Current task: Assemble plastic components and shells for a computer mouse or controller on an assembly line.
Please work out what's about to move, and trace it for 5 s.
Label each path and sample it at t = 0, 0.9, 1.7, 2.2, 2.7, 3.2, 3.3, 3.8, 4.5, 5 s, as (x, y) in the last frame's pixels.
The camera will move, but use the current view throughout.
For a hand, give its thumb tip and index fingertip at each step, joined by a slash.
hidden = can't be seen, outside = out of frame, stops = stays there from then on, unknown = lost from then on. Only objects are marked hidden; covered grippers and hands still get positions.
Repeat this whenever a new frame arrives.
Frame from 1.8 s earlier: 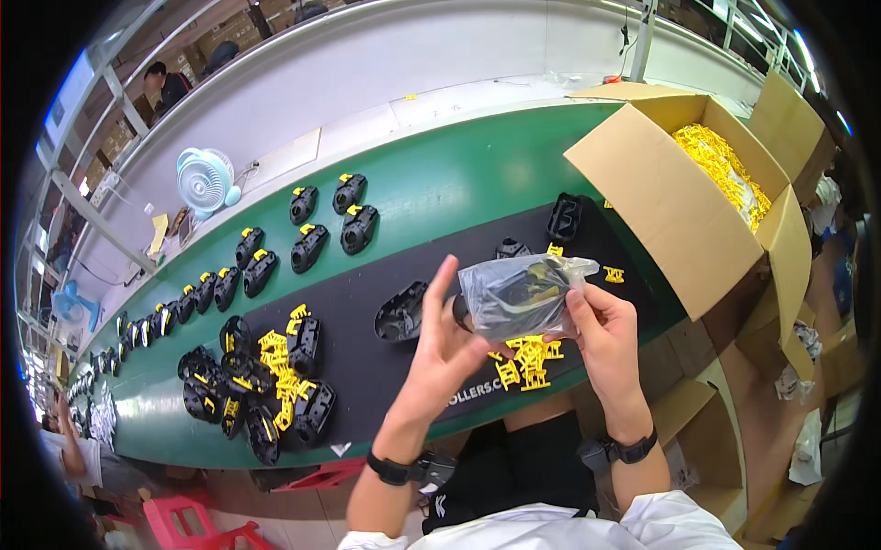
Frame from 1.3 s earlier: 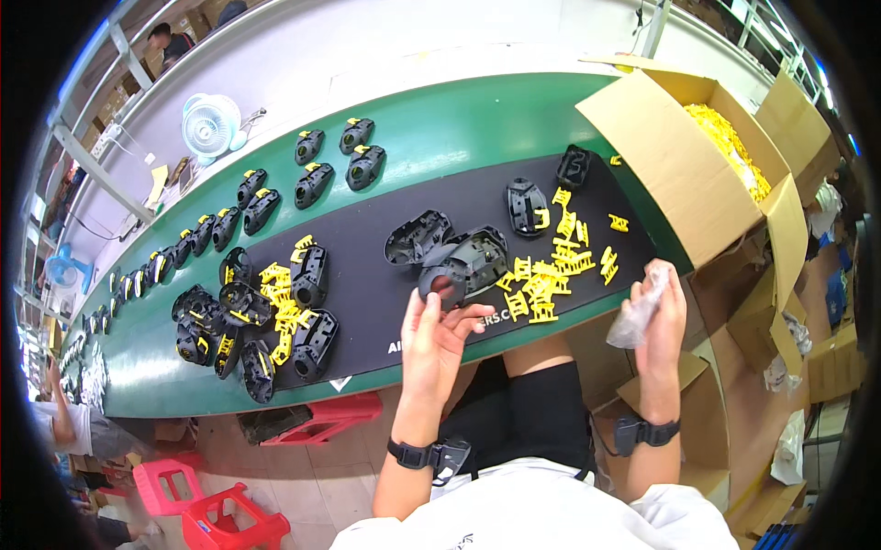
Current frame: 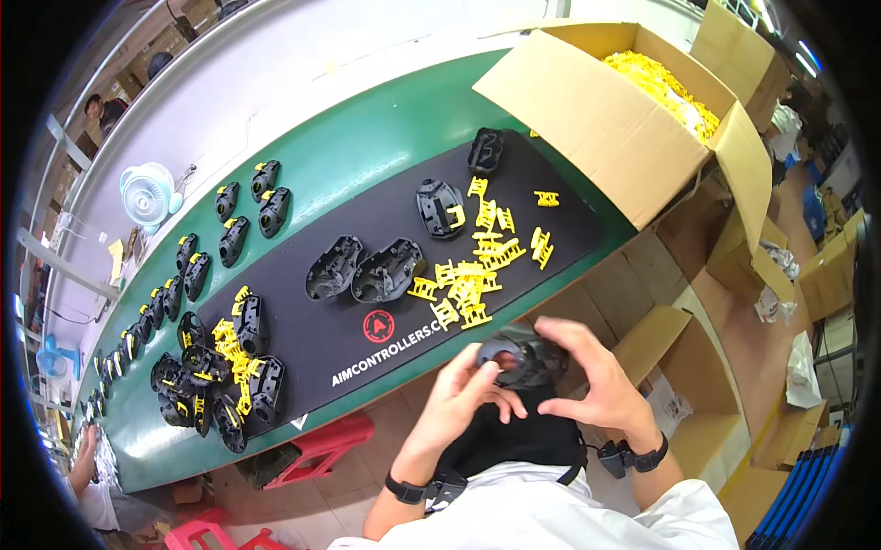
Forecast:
black mouse shell, plain: (523, 359) (609, 198) stops
black mouse shell with yellow tab: (388, 271) (388, 271) (344, 320) (367, 319) (382, 331) (387, 343) (396, 340) (426, 341) (436, 349) (437, 364)
yellow plastic clip: hidden hidden (487, 249) (488, 217) (457, 306) (459, 322) (464, 320) (448, 331) (441, 335) (440, 353)
left hand: (488, 363)/(506, 352) (371, 331)/(348, 307) (324, 337)/(341, 309) (341, 336)/(381, 294) (375, 350)/(402, 291) (381, 338)/(389, 302) (401, 334)/(395, 314) (398, 338)/(403, 317) (454, 375)/(406, 311) (412, 372)/(419, 321)
right hand: (546, 404)/(556, 324) (562, 258)/(562, 236) (498, 251)/(494, 238) (507, 224)/(504, 217) (469, 301)/(459, 290) (468, 316)/(464, 297) (467, 316)/(465, 293) (456, 331)/(454, 322) (454, 331)/(451, 318) (452, 352)/(449, 337)

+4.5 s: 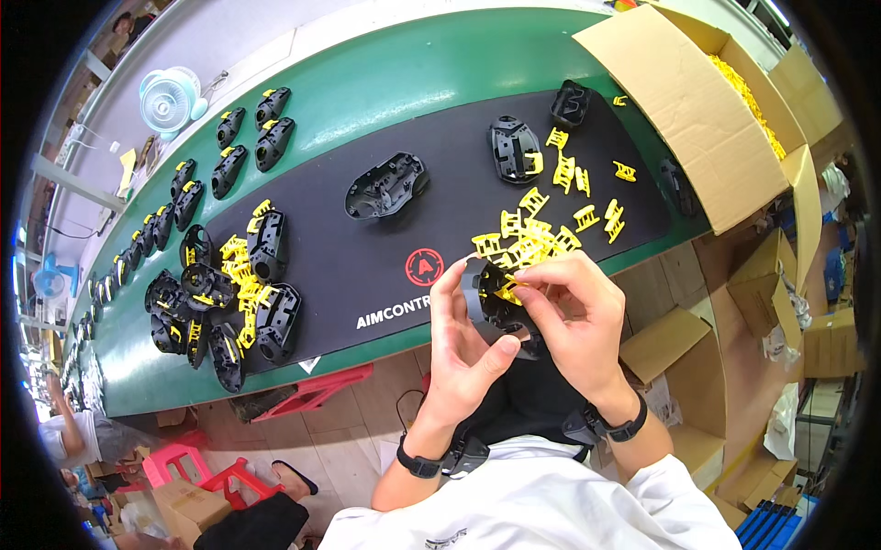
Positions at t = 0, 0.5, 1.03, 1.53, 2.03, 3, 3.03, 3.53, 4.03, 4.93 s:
black mouse shell with yellow tab: (498, 305) (493, 324) (443, 355) (370, 133) (332, 113) stops
black mouse shell with yellow tab: (385, 187) (385, 187) (385, 187) (385, 187) (385, 187) (488, 290) (486, 292) (478, 310) (488, 330) (444, 264)
yellow plastic clip: (508, 290) (499, 311) (463, 353) hidden hidden hidden hidden hidden hidden hidden
yellow plastic clip: hidden hidden hidden hidden (543, 203) (496, 278) (497, 279) (486, 301) (489, 316) (453, 266)
left hand: (518, 340)/(466, 256) (472, 329)/(475, 270) (401, 320)/(464, 312) (390, 147)/(352, 107) (390, 127)/(353, 116) (491, 332)/(438, 244) (502, 340)/(440, 248) (501, 361)/(428, 265) (459, 356)/(453, 278) (435, 255)/(439, 209)
right hand: (522, 288)/(525, 273) (512, 312)/(514, 294) (476, 402)/(466, 368) (550, 235)/(553, 202) (560, 212)/(561, 194) (511, 277)/(515, 252) (511, 278)/(515, 253) (506, 297)/(504, 279) (501, 328)/(503, 293) (500, 329)/(498, 274)

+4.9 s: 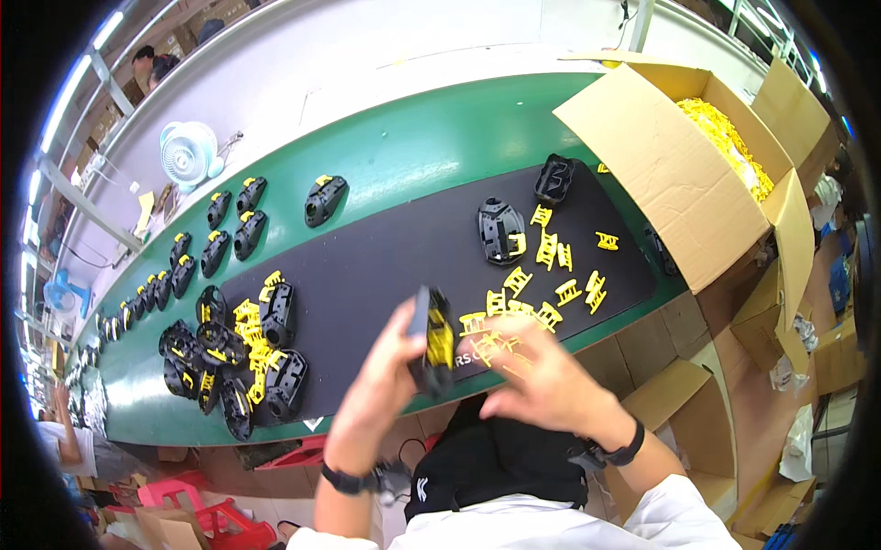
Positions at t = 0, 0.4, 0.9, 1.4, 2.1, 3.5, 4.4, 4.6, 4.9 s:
black mouse shell with yellow tab: (434, 341) (369, 170) (342, 190) stops
black mouse shell with yellow tab: (501, 231) (501, 231) (498, 213) (475, 326) (482, 369) (477, 396) (452, 439) (412, 313) (415, 144)
yellow plastic clip: (564, 256) (555, 256) (576, 253) (542, 333) (496, 356) (488, 389) (468, 440) (399, 291) hidden
left hand: (422, 335)/(429, 291) (383, 183)/(354, 154) (504, 216)/(475, 192) (414, 319)/(446, 303) (486, 400)/(445, 330) (455, 409)/(483, 356) (430, 436)/(466, 386) (433, 335)/(398, 261) (430, 162)/(400, 123)
right hand: (482, 401)/(478, 353) (559, 265)/(563, 253) (576, 272)/(583, 261) (569, 332)/(569, 323) (511, 359)/(510, 338) (495, 397)/(504, 375) (483, 503)/(479, 444) (619, 373)/(639, 330) (572, 311)/(603, 249)

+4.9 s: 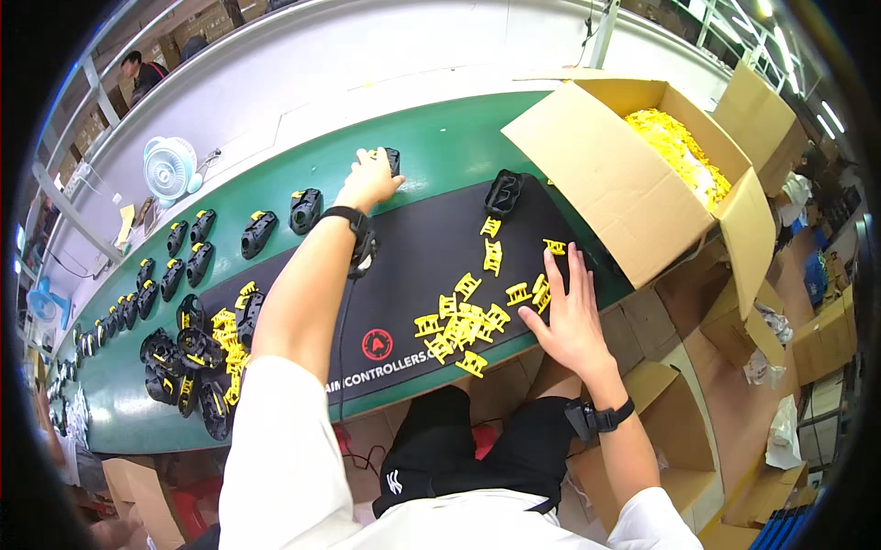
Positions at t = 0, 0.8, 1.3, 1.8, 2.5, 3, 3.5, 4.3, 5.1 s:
black mouse shell, plain: (613, 251) (613, 251) (610, 251) (647, 381) (816, 304) (797, 180) (717, 272) (729, 307) (757, 170)
pile of yellow plastic clips: (463, 326) (484, 265) (493, 257) (507, 243) stops
black plastic holder: (502, 194) (502, 194) (502, 194) (517, 195) (593, 106) (593, 106) hidden hidden hidden
left hand: (400, 178)/(375, 142) (498, 293)/(477, 251) (521, 301)/(500, 251) (514, 236)/(493, 191) (513, 164)/(502, 142) (806, 168)/(774, 179) (733, 280)/(715, 260) (738, 316)/(703, 271) (768, 152)/(737, 177)
right hand: (526, 310)/(552, 252) (523, 270)/(535, 227) (606, 258)/(630, 246) (636, 386)/(660, 353) (815, 313)/(824, 296) (806, 188)/(811, 161) (768, 218)/(772, 205) (762, 164)/(751, 139) (698, 147)/(686, 141)

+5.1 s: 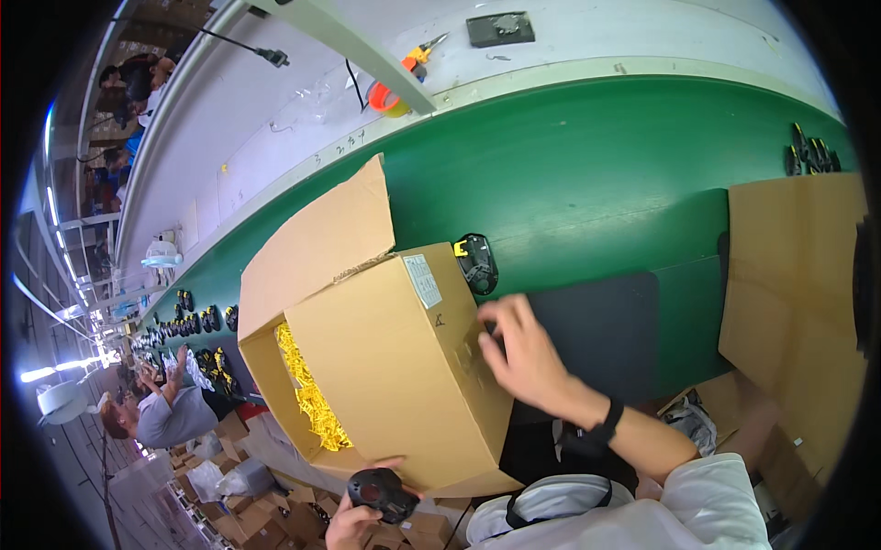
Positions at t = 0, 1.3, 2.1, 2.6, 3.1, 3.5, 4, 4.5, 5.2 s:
black mouse shell, plain: (383, 494) (396, 492) (445, 476) (436, 478) (543, 526) (694, 515) hidden hidden hidden
cardboard box of yellow clips: (365, 364) (382, 360) (378, 393) (378, 393) (421, 344) stops
left hand: (374, 517)/(391, 464) (427, 507)/(436, 482) (451, 493)/(449, 459) (442, 493)/(428, 455) (545, 515)/(538, 474) (689, 522)/(700, 468) (658, 452)/(661, 426) (658, 399)/(651, 382) (747, 318)/(739, 318)
right hand: (484, 344)/(482, 313) (439, 283)/(435, 269) (455, 405)/(443, 391) (473, 399)/(452, 386) outside/(567, 522) (688, 538)/(720, 504) unknown

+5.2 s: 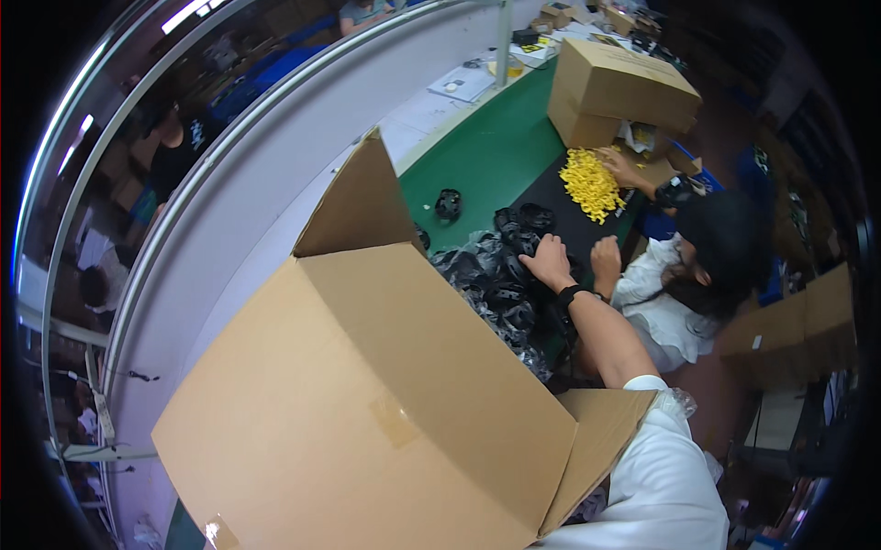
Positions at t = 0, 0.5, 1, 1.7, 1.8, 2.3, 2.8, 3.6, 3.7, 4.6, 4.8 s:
left hand: (359, 488)/(365, 486) outside outside outside outside outside outside outside outside outside outside
right hand: (522, 258)/(544, 240) (583, 233)/(571, 231) outside outside outside outside outside outside outside outside outside

